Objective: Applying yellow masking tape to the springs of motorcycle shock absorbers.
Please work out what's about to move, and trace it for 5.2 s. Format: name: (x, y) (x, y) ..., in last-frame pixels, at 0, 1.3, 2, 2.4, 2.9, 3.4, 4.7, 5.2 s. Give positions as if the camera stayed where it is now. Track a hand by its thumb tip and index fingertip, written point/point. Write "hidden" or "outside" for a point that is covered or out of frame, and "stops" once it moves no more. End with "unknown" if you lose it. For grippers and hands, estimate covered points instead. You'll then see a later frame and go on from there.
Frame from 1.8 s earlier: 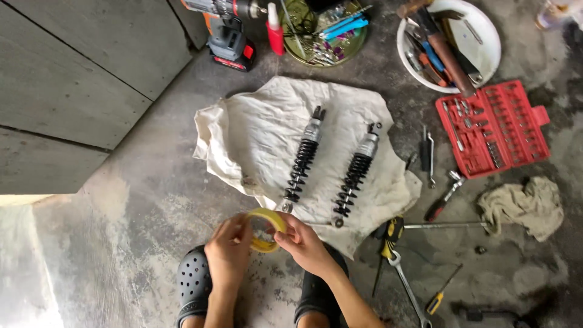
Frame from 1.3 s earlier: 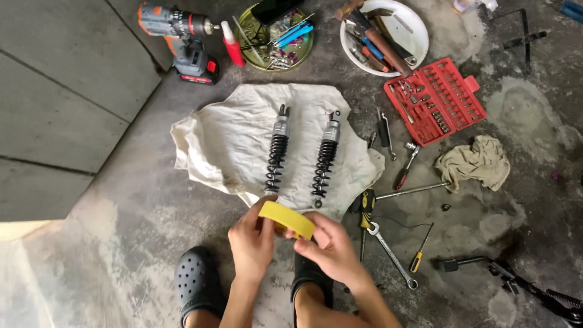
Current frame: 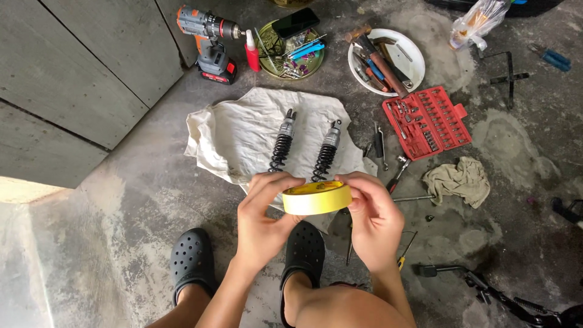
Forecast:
yellow masking tape roll: (316, 198) (348, 176) (351, 181) (342, 187) (319, 219) (301, 223) (282, 222) (264, 212)
left hand: (313, 210)/(298, 182) (324, 198)/(320, 182) (319, 199)/(315, 184) (312, 197)/(302, 190) (306, 232)/(305, 208) (316, 245)/(307, 230) (306, 227)/(303, 214) (293, 216)/(293, 216)
right hand: (350, 194)/(347, 179) (326, 205)/(340, 190) (329, 202)/(333, 191) (327, 209)/(326, 195) (334, 221)/(328, 204) (325, 221)/(327, 214) (313, 219)/(315, 212) (305, 214)/(308, 205)

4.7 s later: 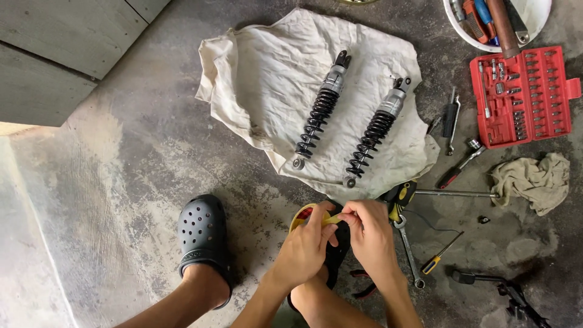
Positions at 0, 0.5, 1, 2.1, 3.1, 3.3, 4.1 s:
yellow masking tape roll: (307, 220) (287, 207) (220, 191) (262, 152) (290, 116) (292, 114) (296, 115)
shock absorber with black spring: (322, 109) (322, 109) (326, 112) (331, 153) (324, 149) stops
left hand: (334, 226)/(331, 205) (321, 212)/(320, 210) (248, 187)/(247, 185) (290, 145)/(290, 157) (314, 115)/(307, 122) (313, 114)/(305, 127) (317, 115)/(309, 123)
right hand: (343, 214)/(347, 209) (333, 207)/(340, 199) (321, 147)/(298, 137) (320, 153)/(330, 131) (304, 133)/(321, 128) stops

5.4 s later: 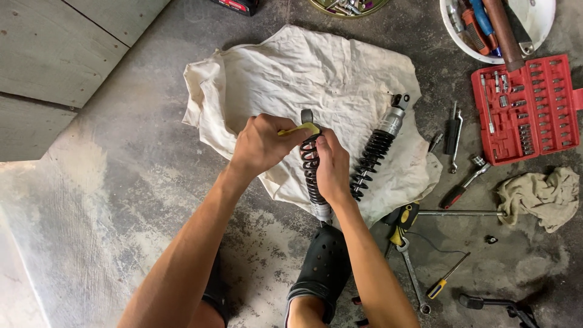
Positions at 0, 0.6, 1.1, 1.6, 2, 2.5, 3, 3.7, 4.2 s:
yellow masking tape roll: (284, 133) (285, 135) (294, 135) (290, 121) (295, 198) hidden hidden hidden hidden
shock absorber with black spring: (313, 169) (317, 173) (320, 173) (325, 173) (358, 203) outside outside outside outside
left hand: (308, 133)/(299, 136) (309, 134)/(302, 140) (309, 133)/(299, 142) (314, 144)/(304, 122) (321, 244)/(355, 167) unknown
right hand: (318, 137)/(310, 136) (322, 130)/(316, 138) (329, 126)/(309, 142) (340, 130)/(314, 147) (396, 143)/(344, 155) outside outside outside outside

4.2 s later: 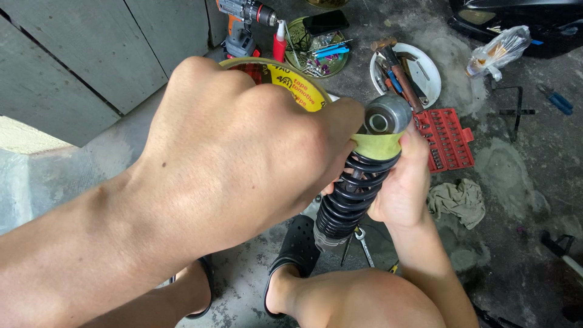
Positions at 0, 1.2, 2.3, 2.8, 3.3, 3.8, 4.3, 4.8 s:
yellow masking tape roll: (271, 91) (321, 116) (300, 130) (305, 113) (317, 130) (324, 133) (316, 162) (303, 116)
shock absorber with black spring: (358, 180) (383, 207) (372, 198) (377, 202) (380, 214) (376, 217) (340, 207) (335, 183)
left hand: (330, 142)/(311, 136) (355, 205)/(399, 112) (336, 205)/(332, 183) (360, 193)/(368, 120) (358, 193)/(354, 143) (360, 197)/(386, 122) (324, 174)/(347, 148) (321, 138)/(330, 124)
right hand: (411, 128)/(367, 120) (442, 154)/(377, 154) (419, 136)/(352, 153) (434, 144)/(351, 164) (431, 157)/(366, 216) (404, 152)/(349, 178) (344, 151)/(323, 159) (333, 143)/(319, 150)

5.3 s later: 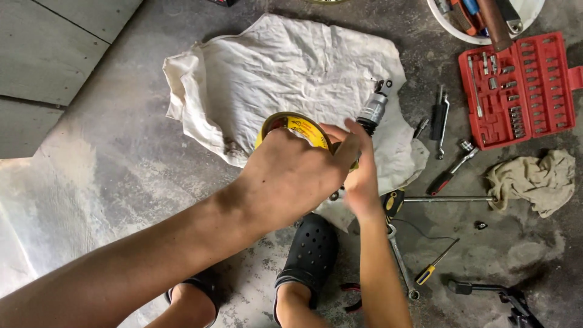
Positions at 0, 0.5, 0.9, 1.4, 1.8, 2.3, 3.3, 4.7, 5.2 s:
yellow masking tape roll: (293, 137) (311, 122) (315, 118) (298, 93) (265, 92) hidden hidden hidden hidden
shock absorber with black spring: (344, 159) (348, 140) (351, 136) (343, 134) (336, 142) (326, 212) (361, 199) (388, 217) (386, 221)
left hand: (319, 168)/(348, 134) (336, 154)/(345, 99) (333, 156)/(340, 107) (333, 127)/(343, 88) (323, 124)/(310, 86) (332, 123)/(328, 153) (356, 158)/(331, 148) (363, 214)/(353, 173) (272, 222)/(264, 187)
right hand: (340, 172)/(333, 127) (329, 138)/(368, 124) (333, 128)/(370, 112) (332, 126)/(364, 110) (328, 132)/(356, 113) (338, 149)/(356, 125) (387, 182)/(392, 145) (430, 205)/(398, 157) (432, 204)/(390, 165)

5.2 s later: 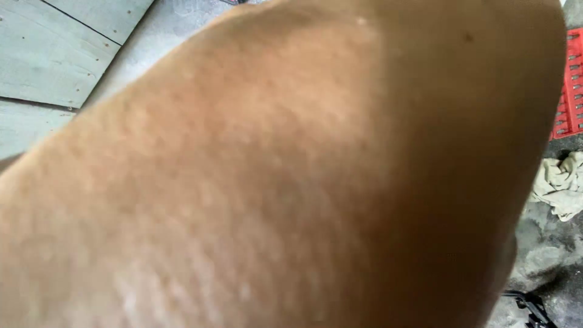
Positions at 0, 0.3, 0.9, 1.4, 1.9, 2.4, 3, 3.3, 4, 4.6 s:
yellow masking tape roll: hidden hidden (276, 117) (264, 98) (265, 96) (270, 122) (248, 142) (236, 144) (228, 139) (255, 130)
shock absorber with black spring: (392, 205) (391, 207) (389, 211) (376, 211) (369, 210) (365, 211) (353, 215) (350, 215) (356, 192) (368, 193)
left hand: (233, 230)/(224, 187) (266, 193)/(250, 149) (346, 202)/(379, 71) (335, 159)/(380, 42) (345, 161)/(368, 53) (350, 174)/(340, 92) (344, 186)/(312, 103) (340, 181)/(323, 73) (326, 184)/(299, 70) (302, 172)/(317, 86)
right hand: (445, 185)/(397, 141) (441, 184)/(388, 140) (429, 187)/(389, 154) (435, 183)/(351, 167) (438, 180)/(355, 185) (432, 185)/(346, 148) (395, 211)/(358, 128) (367, 216)/(357, 142) (328, 198)/(375, 145) (371, 192)/(389, 138)

